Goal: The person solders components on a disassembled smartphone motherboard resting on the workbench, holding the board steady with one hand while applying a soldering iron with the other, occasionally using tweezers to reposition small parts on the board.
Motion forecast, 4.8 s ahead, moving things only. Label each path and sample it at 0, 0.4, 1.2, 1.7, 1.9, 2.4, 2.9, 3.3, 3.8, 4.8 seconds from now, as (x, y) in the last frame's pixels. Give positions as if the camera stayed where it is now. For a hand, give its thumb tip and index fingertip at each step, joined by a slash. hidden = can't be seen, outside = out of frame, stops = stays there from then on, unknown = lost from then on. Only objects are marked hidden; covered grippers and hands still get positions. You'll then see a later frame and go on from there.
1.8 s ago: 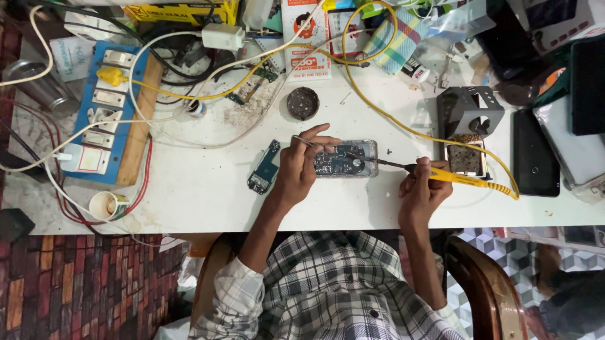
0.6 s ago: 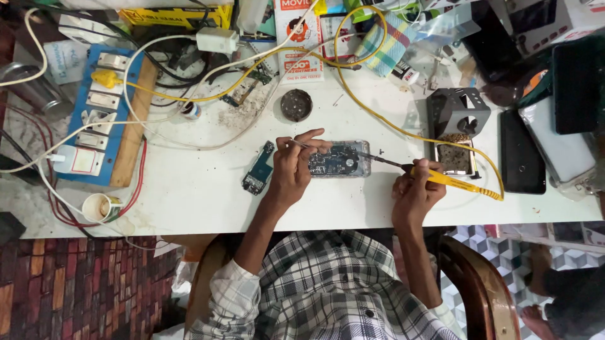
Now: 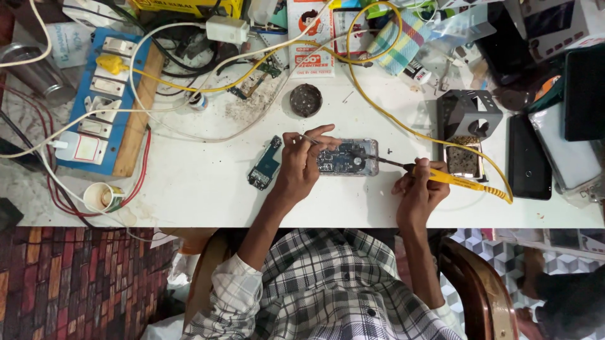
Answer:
left hand: (317, 144)/(331, 133) (314, 150)/(331, 137) (315, 147)/(332, 147) (317, 146)/(331, 146) (316, 146)/(330, 145) (315, 149)/(330, 146) (314, 149)/(332, 139) (319, 143)/(332, 141) (313, 153)/(324, 147) (319, 149)/(321, 154)

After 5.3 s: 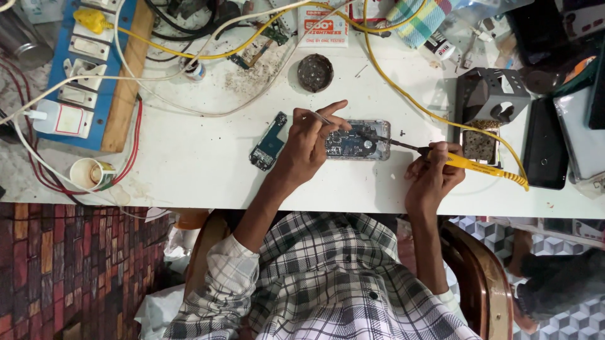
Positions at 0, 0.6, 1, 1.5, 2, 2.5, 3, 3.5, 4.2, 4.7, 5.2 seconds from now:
right hand: (444, 146)/(431, 154) (438, 145)/(435, 155) (434, 145)/(429, 153) (432, 144)/(429, 152) (432, 143)/(430, 152) (430, 142)/(428, 153) (438, 143)/(428, 151) stops

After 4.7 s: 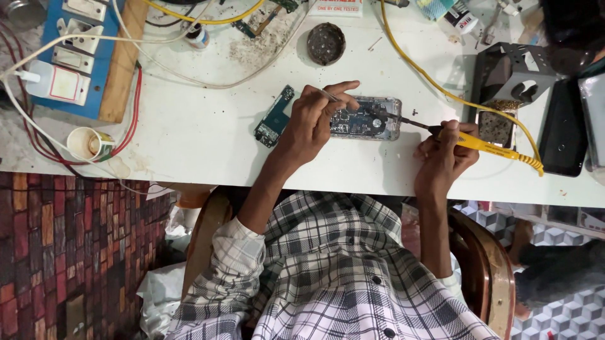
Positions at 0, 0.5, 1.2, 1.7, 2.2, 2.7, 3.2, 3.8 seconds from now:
metal tweezers: (334, 97) (333, 97) (333, 99) (331, 99) (323, 95) stops
left hand: (333, 102)/(343, 108) (335, 99)/(338, 108) (331, 103)/(342, 109) (331, 102)/(340, 105) (334, 98)/(341, 93) (331, 93)/(342, 83) (330, 94)/(342, 79) (329, 88)/(343, 90)

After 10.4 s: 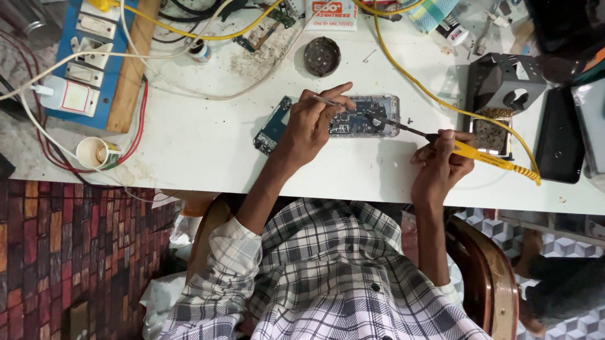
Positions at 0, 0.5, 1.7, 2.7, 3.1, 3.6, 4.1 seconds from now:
yellow soldering iron: (457, 146) (456, 149) (458, 148) (482, 154) (483, 145) (485, 144) (471, 146)
left hand: (336, 105)/(341, 108) (329, 106)/(344, 107) (335, 105)/(341, 107) (328, 106)/(340, 99) (320, 106)/(337, 102) (325, 102)/(335, 101) (331, 105)/(340, 105)
right hand: (449, 132)/(441, 139) (448, 133)/(442, 140) (451, 133)/(442, 139) (488, 144)/(472, 148) (490, 137)/(474, 131) (510, 135)/(481, 136) (472, 128)/(460, 142)

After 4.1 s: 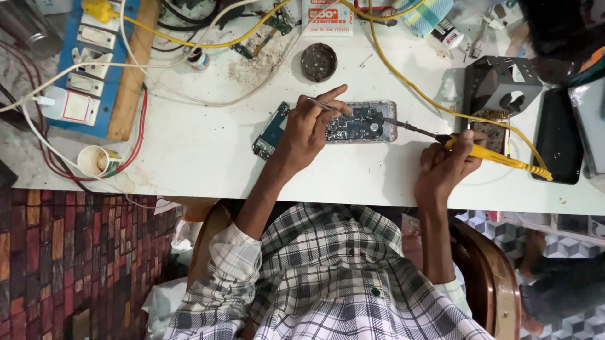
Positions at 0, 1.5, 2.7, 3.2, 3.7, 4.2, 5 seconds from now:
left hand: (329, 110)/(338, 109) (337, 116)/(350, 100) (340, 113)/(347, 104) (336, 108)/(345, 103) (334, 104)/(342, 109) (330, 104)/(333, 104) (334, 107)/(341, 108)
right hand: (471, 131)/(459, 144) (471, 129)/(458, 145) (478, 129)/(471, 135) (469, 127)/(458, 141) (465, 127)/(452, 139) (460, 127)/(449, 138) (455, 126)/(446, 139)

